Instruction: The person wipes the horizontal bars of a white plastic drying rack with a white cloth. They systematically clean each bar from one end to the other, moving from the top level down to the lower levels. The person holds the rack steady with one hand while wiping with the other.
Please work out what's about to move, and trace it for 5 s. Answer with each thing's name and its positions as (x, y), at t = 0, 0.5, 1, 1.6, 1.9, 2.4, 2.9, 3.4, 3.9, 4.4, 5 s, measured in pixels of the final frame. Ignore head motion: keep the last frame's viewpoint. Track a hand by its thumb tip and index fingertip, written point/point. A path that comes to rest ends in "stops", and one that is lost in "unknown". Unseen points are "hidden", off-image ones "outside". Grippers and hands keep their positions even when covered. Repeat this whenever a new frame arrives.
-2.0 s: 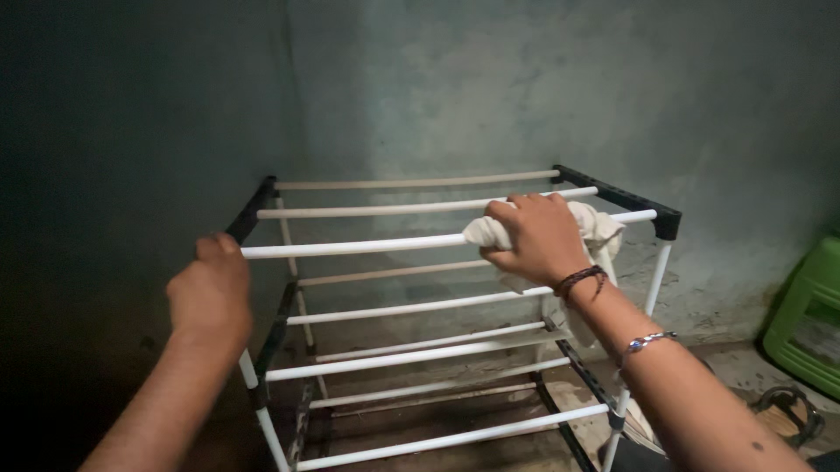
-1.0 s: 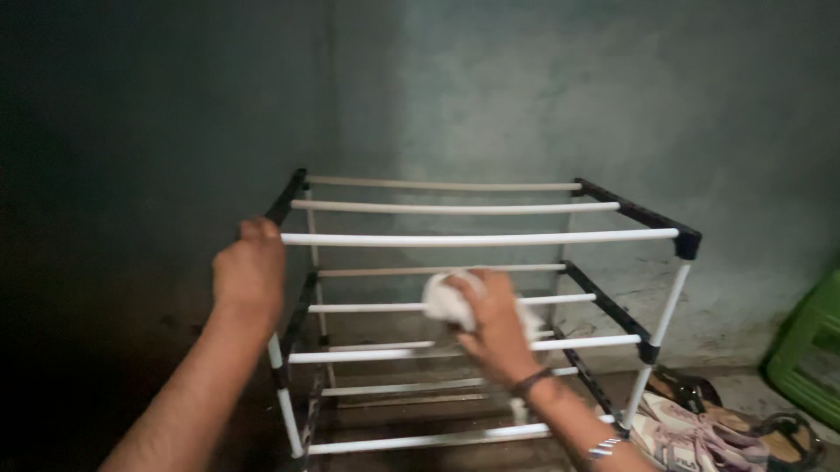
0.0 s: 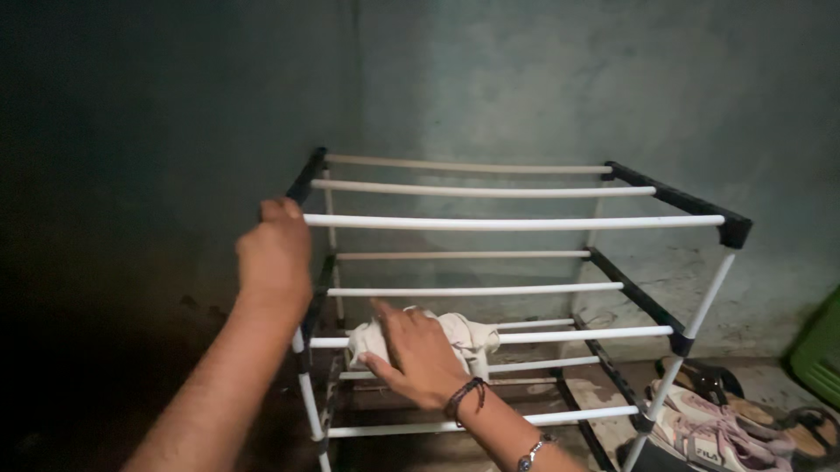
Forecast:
white cloth: (430, 344) (396, 351) (410, 353) (479, 346) (519, 343) (601, 336) (645, 338) (583, 339) (470, 347) (394, 349) (417, 347)
left hand: (287, 232)/(279, 204) (283, 241)/(270, 200) (279, 259)/(270, 205) (283, 266)/(274, 198) (284, 269)/(271, 199) (283, 270)/(273, 202) (269, 262)/(277, 213) (271, 252)/(281, 201) stops
right hand: (370, 363)/(377, 305) (324, 370)/(330, 338) (343, 364)/(346, 334) (417, 359)/(420, 335) (459, 360)/(455, 329) (541, 355)/(538, 322) (604, 356)/(603, 322) (526, 352)/(527, 320) (412, 356)/(413, 332) (327, 366)/(332, 337) (357, 359)/(357, 335)

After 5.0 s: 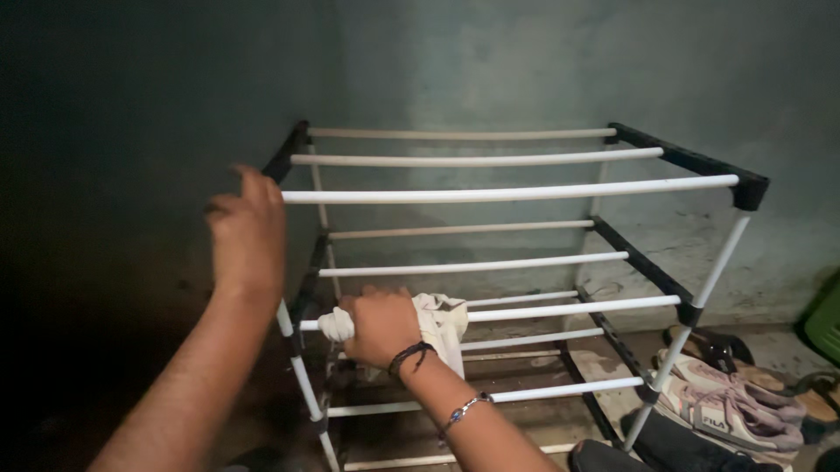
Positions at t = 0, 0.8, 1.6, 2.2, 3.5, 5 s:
white cloth: (409, 325) (561, 311) (626, 312) (536, 319) (434, 324) (625, 309)
left hand: (252, 227)/(249, 174) (255, 257)/(243, 183) (258, 244)/(244, 187) (257, 231)/(244, 185) (258, 217)/(249, 187) (259, 228)/(249, 180)
right hand: (349, 340)/(348, 315) (505, 330)/(498, 299) (576, 325)/(572, 291) (474, 329)/(475, 305) (386, 341)/(382, 318) (595, 325)/(592, 277)

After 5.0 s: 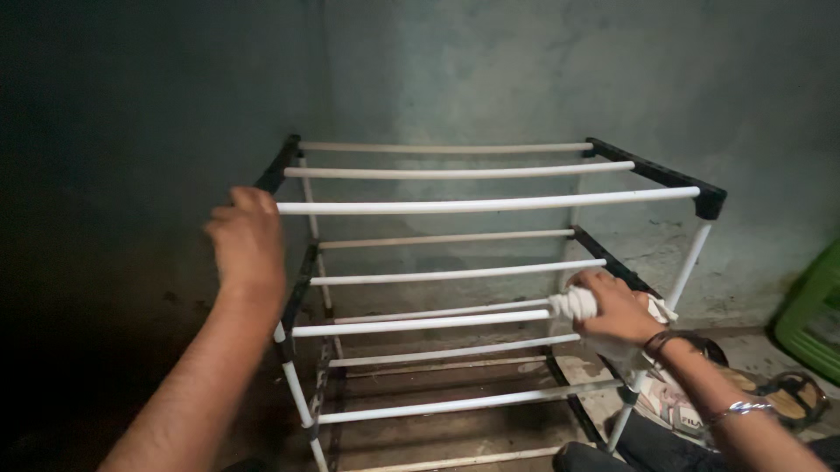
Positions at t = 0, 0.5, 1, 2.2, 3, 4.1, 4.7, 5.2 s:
white cloth: (606, 309) (427, 242) (376, 281) (387, 290) (467, 283) (584, 268) (490, 281) (378, 292)
left hand: (251, 240)/(241, 193) (251, 231)/(239, 200) (253, 250)/(235, 202) (247, 258)/(231, 201) (244, 270)/(227, 207) (240, 267)/(228, 205) (243, 264)/(232, 203) (242, 253)/(233, 201)
right hand: (579, 325)/(575, 279) (383, 243)/(398, 203) (294, 306)/(299, 259) (322, 300)/(319, 275) (409, 299)/(405, 276) (553, 280)/(552, 258) (446, 298)/(446, 268) (321, 304)/(320, 269)

